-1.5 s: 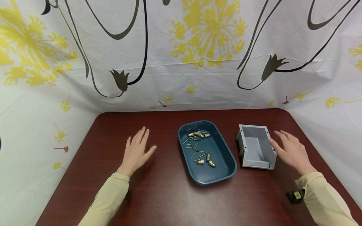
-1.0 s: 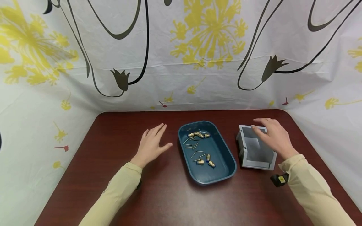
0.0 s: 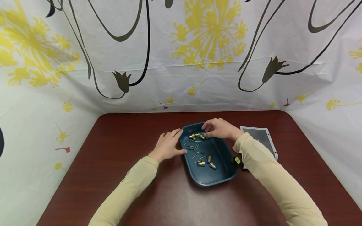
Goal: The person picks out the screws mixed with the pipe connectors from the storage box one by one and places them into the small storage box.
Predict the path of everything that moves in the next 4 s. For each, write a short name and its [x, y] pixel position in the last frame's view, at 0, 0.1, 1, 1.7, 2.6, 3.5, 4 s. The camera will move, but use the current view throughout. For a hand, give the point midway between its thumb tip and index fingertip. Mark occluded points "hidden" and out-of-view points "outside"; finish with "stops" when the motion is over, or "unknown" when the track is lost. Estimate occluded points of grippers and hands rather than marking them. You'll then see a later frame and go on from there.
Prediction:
thin dark metal screw: [200, 153] [200, 153] hidden hidden hidden [199, 141] [214, 134]
right hand: [207, 133] [205, 137] [202, 150] [200, 152] [202, 150] [208, 141] [220, 135]

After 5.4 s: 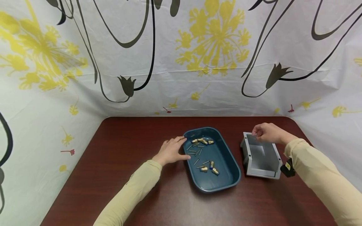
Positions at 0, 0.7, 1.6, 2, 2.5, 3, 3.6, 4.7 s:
thin dark metal screw: [206, 162] [206, 162] [206, 162] [206, 162] [206, 162] hidden hidden [213, 139]
right hand: [259, 139] [242, 136] [209, 148] [206, 154] [207, 160] [207, 161] [206, 160] [218, 140]

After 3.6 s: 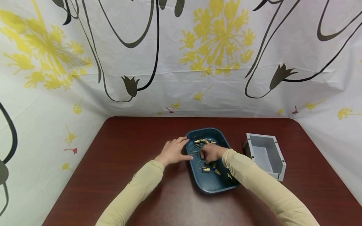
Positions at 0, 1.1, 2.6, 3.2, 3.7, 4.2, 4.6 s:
thin dark metal screw: hidden [216, 140] [259, 140] hidden hidden hidden hidden
right hand: [208, 160] [221, 140] [263, 139] [263, 139] [222, 138] [204, 151] [202, 156]

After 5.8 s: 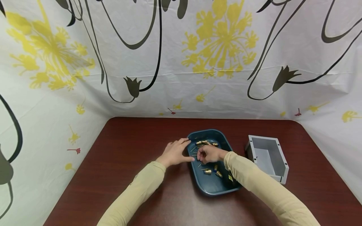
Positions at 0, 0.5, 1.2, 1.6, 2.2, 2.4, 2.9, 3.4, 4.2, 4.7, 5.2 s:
thin dark metal screw: [200, 164] [199, 160] [198, 154] [200, 150] [208, 146] [212, 144] [221, 142] [234, 139] [254, 141] [260, 143] [262, 146]
right hand: [205, 161] [204, 160] [204, 153] [206, 149] [214, 145] [217, 144] [226, 140] [239, 139] [260, 141] [267, 143] [268, 145]

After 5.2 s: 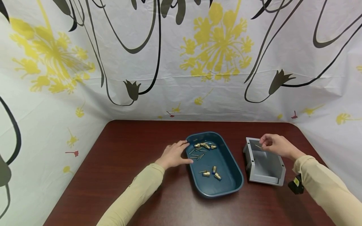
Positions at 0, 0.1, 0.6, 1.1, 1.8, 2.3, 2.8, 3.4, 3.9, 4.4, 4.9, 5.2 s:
thin dark metal screw: [203, 171] [203, 171] [203, 171] [203, 171] [203, 171] [203, 171] hidden hidden hidden [195, 157] [199, 150] [205, 148]
right hand: [265, 146] [265, 146] [255, 140] [226, 141] [203, 164] [204, 167] [203, 170] [203, 168] [203, 166] [202, 158] [206, 151] [211, 148]

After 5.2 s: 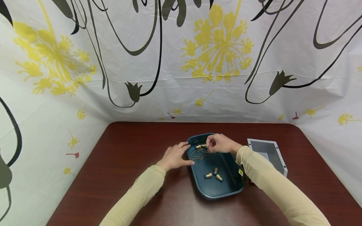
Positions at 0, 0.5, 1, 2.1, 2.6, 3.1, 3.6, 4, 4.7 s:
thin dark metal screw: [206, 149] [219, 147] [232, 144] [258, 146] [262, 148] [260, 161] stops
right hand: [212, 149] [224, 146] [237, 145] [263, 145] [266, 147] [259, 144] [233, 138] [213, 141] [206, 151]

